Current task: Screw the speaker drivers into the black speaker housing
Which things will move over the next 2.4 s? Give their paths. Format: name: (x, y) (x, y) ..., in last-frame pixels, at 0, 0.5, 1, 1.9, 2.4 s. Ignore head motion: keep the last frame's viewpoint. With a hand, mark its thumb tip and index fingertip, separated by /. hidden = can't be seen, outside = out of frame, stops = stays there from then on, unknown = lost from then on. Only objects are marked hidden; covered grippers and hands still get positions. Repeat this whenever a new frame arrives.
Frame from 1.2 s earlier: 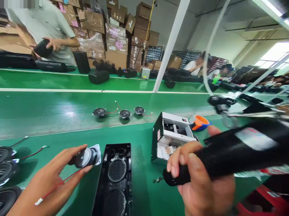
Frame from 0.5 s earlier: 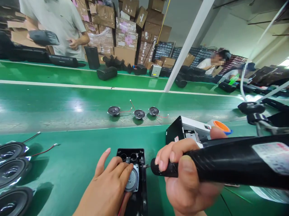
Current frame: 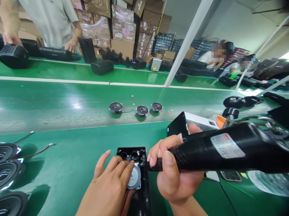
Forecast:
black electric screwdriver: (217, 150) (205, 146) (192, 143) hidden hidden
silver-backed speaker driver with red wire: (131, 176) (132, 175) (133, 174) (141, 176) (146, 176)
right hand: (164, 150)/(193, 126) (157, 149)/(183, 126) (143, 154)/(165, 130) unknown

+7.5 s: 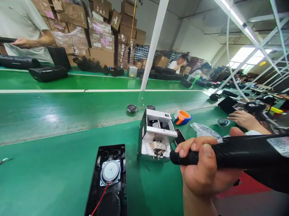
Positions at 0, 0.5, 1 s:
black electric screwdriver: (235, 153) (223, 136) (183, 133)
right hand: (201, 142)/(232, 127) (177, 135)/(197, 122) (164, 138)/(173, 124)

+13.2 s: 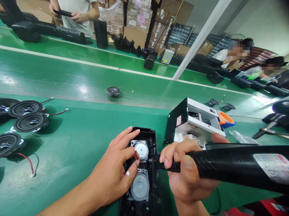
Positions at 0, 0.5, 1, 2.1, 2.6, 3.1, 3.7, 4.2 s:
black electric screwdriver: (230, 164) (238, 167) (245, 165) outside outside outside hidden (234, 150)
left hand: (134, 158)/(138, 165) (135, 157)/(139, 162) (136, 152)/(134, 151) (132, 150)/(134, 146) unknown
right hand: (183, 152)/(215, 137) (175, 155)/(203, 139) (190, 157)/(214, 139) outside (272, 132)/outside (246, 134)/outside unknown

